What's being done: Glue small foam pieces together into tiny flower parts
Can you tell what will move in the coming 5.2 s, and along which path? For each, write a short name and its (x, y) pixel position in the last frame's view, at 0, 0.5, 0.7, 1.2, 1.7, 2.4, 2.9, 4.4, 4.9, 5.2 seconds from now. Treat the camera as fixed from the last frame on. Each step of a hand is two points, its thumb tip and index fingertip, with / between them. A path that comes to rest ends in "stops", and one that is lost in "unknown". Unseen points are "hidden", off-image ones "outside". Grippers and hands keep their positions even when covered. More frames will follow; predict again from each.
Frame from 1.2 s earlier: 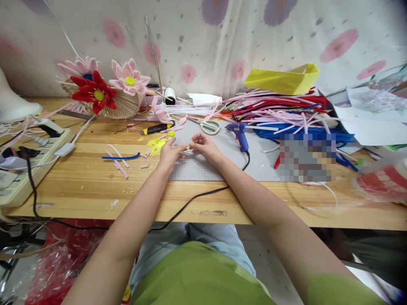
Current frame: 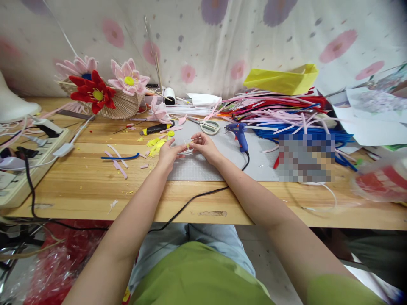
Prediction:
left hand: (189, 144)/(174, 138) (189, 144)/(173, 137) (187, 144)/(174, 135) (187, 143)/(173, 139) (187, 143)/(174, 139) (185, 138)/(177, 136) (188, 142)/(176, 135) (193, 139)/(178, 136) (189, 141)/(179, 133) (192, 141)/(183, 128)

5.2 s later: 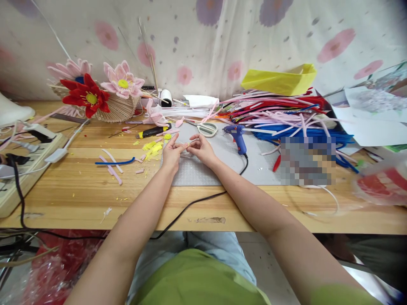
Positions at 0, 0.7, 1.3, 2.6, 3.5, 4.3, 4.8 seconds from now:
blue hot glue gun: (237, 135) (237, 135) (237, 135) (237, 135) (237, 135) (212, 145) (209, 147)
left hand: (189, 144)/(179, 131) (189, 145)/(180, 138) (189, 146)/(175, 139) (188, 143)/(177, 141) (184, 145)/(173, 137) stops
right hand: (186, 149)/(191, 140) (190, 144)/(195, 138) (190, 145)/(195, 139) (188, 148)/(195, 140) (237, 146)/(252, 152) (203, 150)/(207, 152) (202, 153)/(202, 151)

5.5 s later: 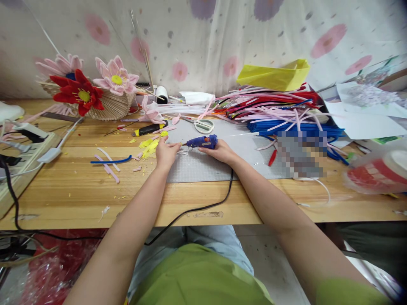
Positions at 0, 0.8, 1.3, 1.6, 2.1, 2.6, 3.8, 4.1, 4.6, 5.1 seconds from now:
blue hot glue gun: (205, 143) (206, 142) (215, 135) (227, 130) (242, 126) (237, 127) (233, 129) stops
tiny yellow foam flower part: (181, 144) (182, 145) (182, 145) (184, 145) (179, 143) (178, 142) (178, 140) (176, 140) (174, 140) (168, 137)
left hand: (181, 144)/(169, 135) (182, 145)/(170, 135) (184, 145)/(170, 134) (183, 145)/(169, 134) (179, 143)/(166, 131) (179, 142)/(163, 133) (174, 136)/(168, 124) (170, 131)/(167, 125) (169, 139)/(163, 129) (167, 136)/(161, 131)
right hand: (199, 150)/(200, 148) (199, 148)/(199, 145) (204, 140)/(208, 143) (214, 131)/(219, 140) (233, 127)/(234, 136) (228, 131)/(231, 134) (227, 138)/(233, 131) (231, 144)/(239, 135) (204, 148)/(211, 152) (171, 141)/(175, 130)

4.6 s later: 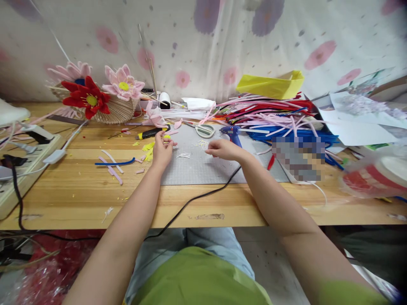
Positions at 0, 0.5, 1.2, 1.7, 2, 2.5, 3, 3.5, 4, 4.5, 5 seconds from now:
left hand: (172, 142)/(166, 132) (170, 140)/(164, 135) (138, 133)/(138, 130) (162, 138)/(154, 129) (175, 146)/(172, 131) (189, 150)/(187, 134) (186, 148)/(183, 137) (176, 144)/(170, 135) (178, 145)/(176, 136) (180, 143)/(175, 135) (183, 142)/(178, 136)
right hand: (206, 152)/(212, 155) (174, 144)/(178, 134) (184, 139)/(183, 136) (193, 147)/(191, 143) (193, 150)/(190, 146) (193, 141)/(192, 136) (197, 137)/(197, 129) (202, 134)/(204, 130) (200, 141)/(199, 132) (190, 147)/(187, 141) (185, 147)/(185, 141)

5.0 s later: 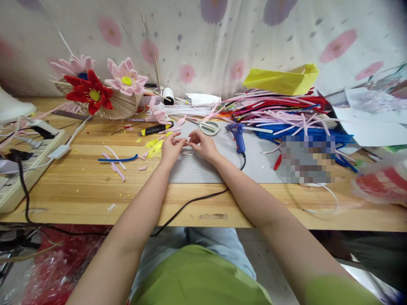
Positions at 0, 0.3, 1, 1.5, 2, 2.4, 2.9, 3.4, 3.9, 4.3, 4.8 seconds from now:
left hand: (186, 139)/(181, 133) (182, 139)/(178, 132) (157, 136)/(145, 128) (162, 132)/(162, 124) (173, 137)/(169, 126) (182, 145)/(175, 134) (204, 141)/(204, 140) (195, 135)/(186, 135) (189, 135)/(187, 135) (180, 116)/(187, 133) (181, 118)/(188, 137)
right hand: (189, 144)/(189, 138) (190, 144)/(187, 140) (195, 145)/(189, 139) (191, 139)/(190, 136) (173, 150)/(172, 142) (201, 127)/(205, 125) (200, 115)/(200, 121) (217, 103)/(207, 123) (207, 114)/(196, 128) (191, 118)/(183, 130) (197, 123)/(195, 129)

